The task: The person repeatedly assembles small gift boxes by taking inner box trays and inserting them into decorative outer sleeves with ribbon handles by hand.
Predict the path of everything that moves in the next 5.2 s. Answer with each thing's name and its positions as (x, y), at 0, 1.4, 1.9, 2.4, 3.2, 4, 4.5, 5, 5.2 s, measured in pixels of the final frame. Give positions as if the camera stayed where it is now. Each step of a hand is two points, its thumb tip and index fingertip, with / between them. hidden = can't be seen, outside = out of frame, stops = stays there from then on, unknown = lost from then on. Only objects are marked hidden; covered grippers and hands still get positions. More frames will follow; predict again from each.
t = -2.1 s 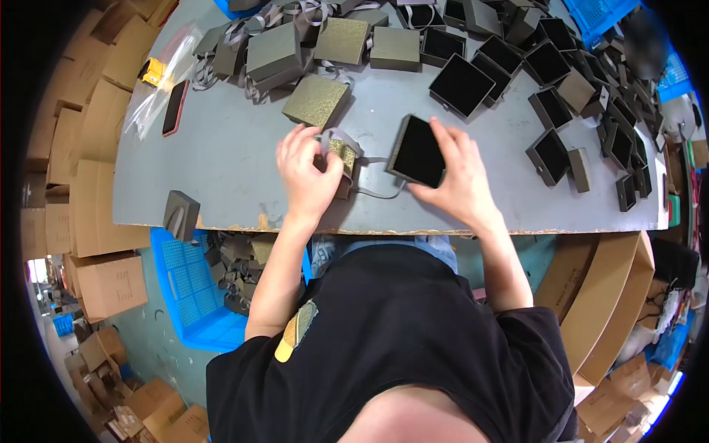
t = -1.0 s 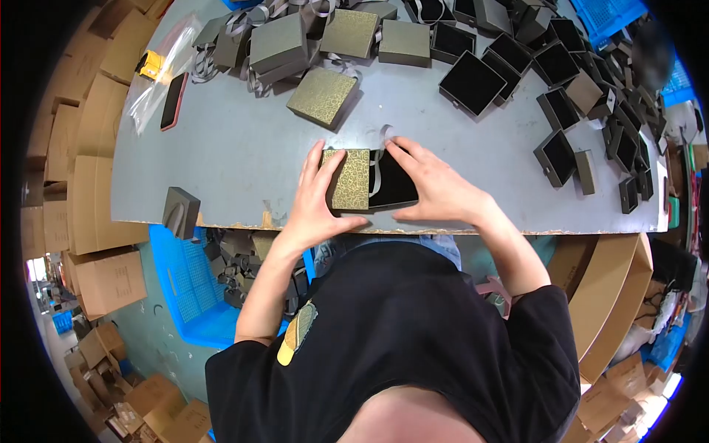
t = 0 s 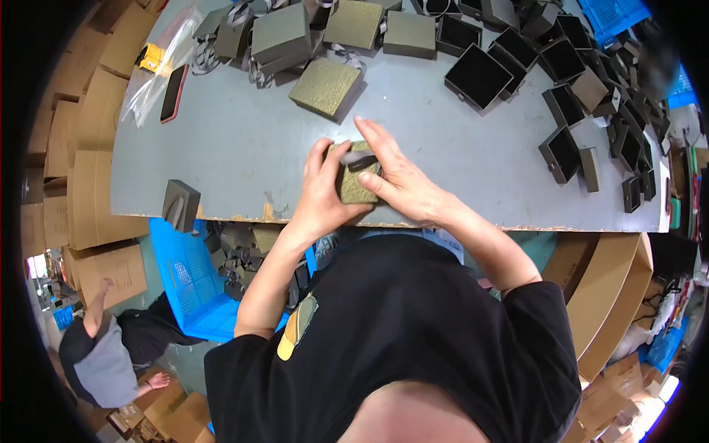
gold sleeve with ribbon handles: (326, 87) (314, 130) (325, 150) (333, 146) (339, 172) (363, 179) hidden hidden hidden
black-lined inner box tray: (479, 76) (439, 158) (385, 147) (368, 168) (377, 172) hidden hidden hidden hidden
gold sleeve with ribbon handles: (280, 37) (280, 37) (280, 37) (280, 37) (280, 37) (280, 37) (280, 37) (326, 147) (328, 160)
black-lined inner box tray: (508, 70) (508, 70) (508, 70) (508, 70) (508, 70) (508, 70) (488, 69) (460, 141) (440, 158)
left hand: (365, 206)/(348, 143) (337, 153)/(351, 128) (303, 118)/(306, 110) (306, 126)/(306, 115) (328, 157)/(323, 133) (370, 210)/(361, 149) (283, 50)/(244, 30) (293, 143)/(349, 118) (318, 193)/(354, 172)
right hand: (357, 182)/(360, 122) (465, 158)/(421, 130) (388, 182)/(409, 113) (368, 198)/(388, 136) (378, 158)/(402, 114) (374, 156)/(367, 118) (472, 97)/(483, 72) (458, 174)/(458, 141) (445, 186)/(442, 145)

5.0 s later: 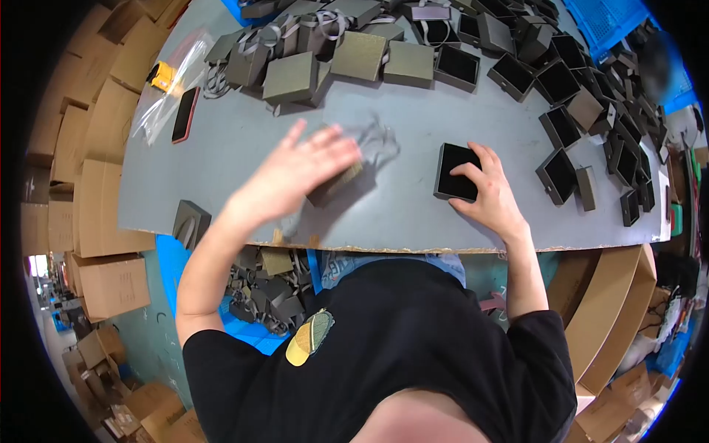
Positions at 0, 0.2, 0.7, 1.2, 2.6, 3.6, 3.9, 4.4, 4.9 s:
gold sleeve with ribbon handles: (333, 177) (335, 190) (342, 196) (334, 191) hidden hidden hidden hidden hidden
black-lined inner box tray: (458, 173) (440, 187) (443, 196) (377, 205) hidden hidden hidden hidden hidden
gold sleeve with ribbon handles: (290, 78) (290, 78) (290, 78) (290, 78) (313, 90) (334, 183) (344, 191) (346, 194) (374, 224)
black-lined inner box tray: (557, 176) (557, 176) (557, 176) (557, 176) (455, 188) (430, 189) (428, 188) (381, 209) (396, 225)
left hand: (303, 174)/(355, 151) (326, 220)/(360, 201) (343, 178)/(334, 182) (302, 183)/(313, 157) (304, 115)/(298, 68) (343, 207)/(357, 179) (318, 162)/(330, 141) (317, 169)/(333, 156) (362, 252)/(371, 193)
right hand: (457, 201)/(457, 170) (445, 213)/(442, 175) (447, 224)/(452, 173) (382, 232)/(391, 176) (453, 216)/(454, 197) (433, 215)/(437, 169) (425, 218)/(448, 160) (384, 228)/(385, 175) (398, 194)/(388, 157)

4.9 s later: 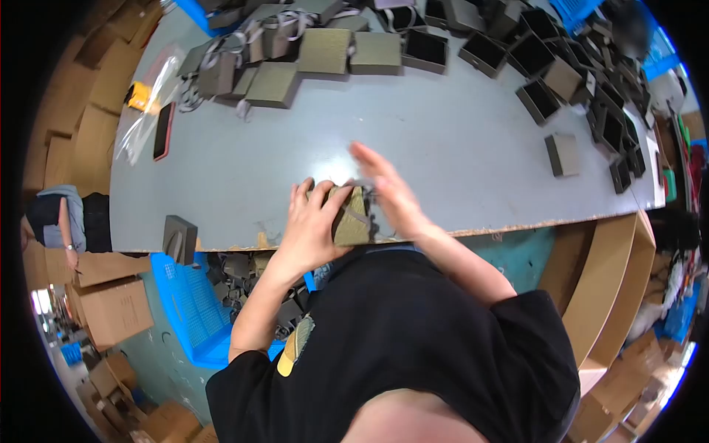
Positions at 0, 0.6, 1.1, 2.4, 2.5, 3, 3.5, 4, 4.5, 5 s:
gold sleeve with ribbon handles: (273, 84) (277, 83) (284, 160) (278, 192) (277, 191) (303, 197) hidden hidden hidden hidden
black-lined inner box tray: (562, 155) (497, 156) (407, 162) (324, 172) (319, 183) hidden hidden hidden hidden hidden
gold sleeve with ribbon handles: (323, 52) (323, 52) (323, 52) (323, 52) (323, 52) (323, 52) (323, 52) (333, 61) (304, 146) (286, 161)
black-lined inner box tray: (425, 51) (425, 51) (425, 51) (425, 51) (425, 51) (425, 51) (424, 48) (426, 165) (411, 163) (408, 177)
left hand: (346, 246)/(347, 185) (287, 112)/(276, 68) (291, 190)/(291, 159) (255, 193)/(254, 187) (256, 191)/(254, 178) (327, 202)/(298, 170) (261, 233)/(248, 172) (333, 76)/(330, 45) (314, 170)/(295, 131) (304, 183)/(310, 162)
right hand: (372, 183)/(360, 146) (485, 158)/(489, 129) (432, 200)/(424, 139) (352, 192)/(341, 135) (349, 202)/(334, 143) (314, 197)/(315, 146) (415, 75)/(415, 46) (403, 194)/(424, 155) (425, 192)/(401, 139) (414, 203)/(406, 149)

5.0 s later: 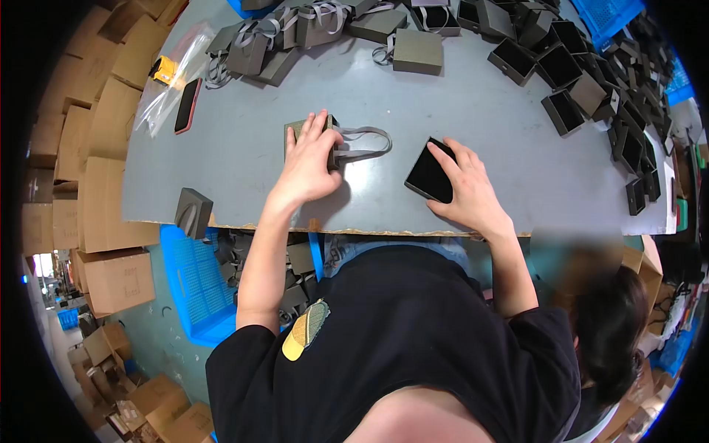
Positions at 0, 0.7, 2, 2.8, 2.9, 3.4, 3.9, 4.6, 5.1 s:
gold sleeve with ribbon handles: (311, 144) (315, 161) (354, 187) hidden hidden hidden hidden hidden hidden
black-lined inner box tray: (433, 172) (362, 162) hidden hidden hidden hidden hidden hidden hidden
gold sleeve with ribbon handles: (418, 51) (418, 51) (418, 51) (413, 48) (402, 53) (312, 121) (318, 121) (326, 152) (351, 168)
black-lined inner box tray: (512, 61) (512, 61) (512, 61) (504, 131) (501, 155) (479, 176) (453, 177) (384, 146) hidden
left hand: (328, 168)/(336, 147) (289, 148)/(295, 128) (361, 203)/(334, 159) (448, 70)/(446, 39) (416, 74)/(433, 54) (322, 140)/(317, 108) (339, 135)/(338, 120) (295, 135)/(300, 121) (357, 179)/(340, 139)
right hand: (435, 199)/(433, 144) (369, 189)/(376, 129) (376, 156)/(365, 129) (477, 151)/(493, 146) (476, 176)/(492, 174) (461, 200)/(475, 186) (442, 205)/(450, 183) (390, 177)/(399, 120) (347, 170)/(355, 124)

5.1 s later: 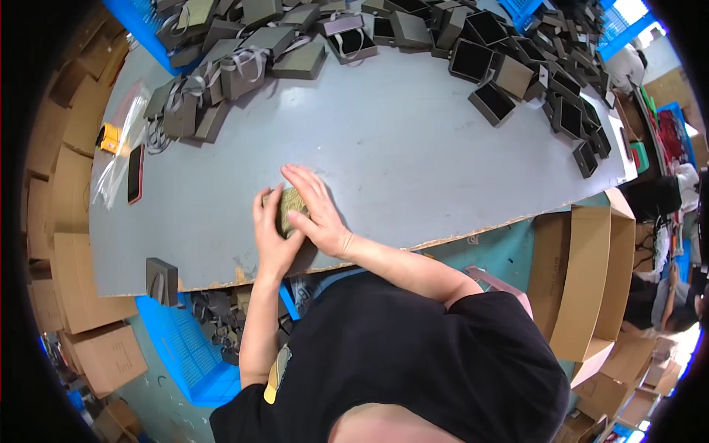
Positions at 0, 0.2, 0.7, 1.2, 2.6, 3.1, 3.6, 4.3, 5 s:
gold sleeve with ribbon handles: (294, 212) (290, 241) hidden hidden hidden hidden hidden hidden hidden
gold sleeve with ribbon handles: (181, 116) (181, 116) (181, 116) (203, 168) (247, 225) (249, 233) (248, 233) (255, 224) (269, 230)
black-lined inner box tray: (492, 104) (492, 104) (475, 109) (394, 159) (370, 189) (368, 194) (333, 274) (290, 214) (295, 222)
left hand: (302, 220)/(277, 186) (278, 256)/(263, 220) (193, 180)/(169, 150) (206, 202)/(193, 136) (273, 227)/(272, 228) (314, 240)/(318, 237) (282, 216)/(289, 224) (228, 227)/(227, 206) (243, 228)/(243, 210)
right hand: (289, 216)/(286, 171) (299, 223)/(285, 180) (468, 135)/(479, 108) (383, 185)/(390, 161) (385, 212)/(361, 159) (379, 218)/(364, 162) (353, 294)/(310, 251) (303, 237)/(281, 189) (284, 231)/(280, 177)

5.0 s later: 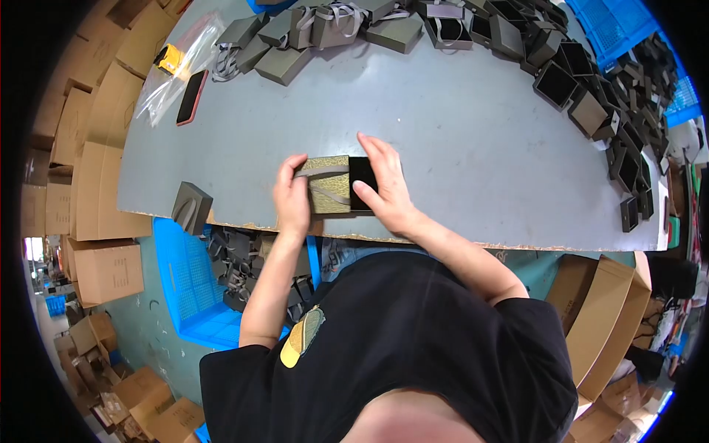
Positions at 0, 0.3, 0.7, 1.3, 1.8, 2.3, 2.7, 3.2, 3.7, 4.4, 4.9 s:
gold sleeve with ribbon handles: (327, 185) (347, 197) hidden hidden hidden hidden hidden hidden hidden hidden hidden
gold sleeve with ribbon handles: (282, 64) (282, 64) (282, 64) (310, 112) (309, 159) (317, 158) (325, 154) (348, 167) (355, 177) hidden hidden
black-lined inner box tray: (449, 31) (449, 31) (447, 30) (453, 139) (441, 163) (438, 178) (373, 150) (383, 168) (387, 169) hidden hidden
gold sleeve with ribbon handles: (301, 28) (301, 28) (301, 28) (301, 28) (301, 28) (301, 28) (301, 28) (301, 28) (301, 28) (301, 28) (335, 143)
black-lined inner box tray: (555, 84) (555, 84) (555, 84) (555, 84) (555, 84) (555, 84) (555, 84) (555, 84) (555, 84) (551, 86) (488, 157)
left hand: (300, 176)/(305, 158) (362, 230)/(342, 167) (266, 254)/(249, 181) (301, 139)/(307, 88) (327, 187)/(338, 171) (294, 143)/(292, 136) (298, 145)/(308, 128) (345, 176)/(329, 144) (371, 208)/(360, 153) (301, 127)/(273, 90) (316, 176)/(335, 117)
right hand: (348, 190)/(361, 135) (359, 172)/(355, 134) (456, 57)/(453, 35) (459, 173)/(468, 163) (463, 185)/(444, 134) (450, 201)/(440, 148) (375, 180)/(389, 123) (382, 158)/(394, 118) (380, 150)/(378, 117) (549, 80)/(556, 48) (506, 162)/(523, 175)

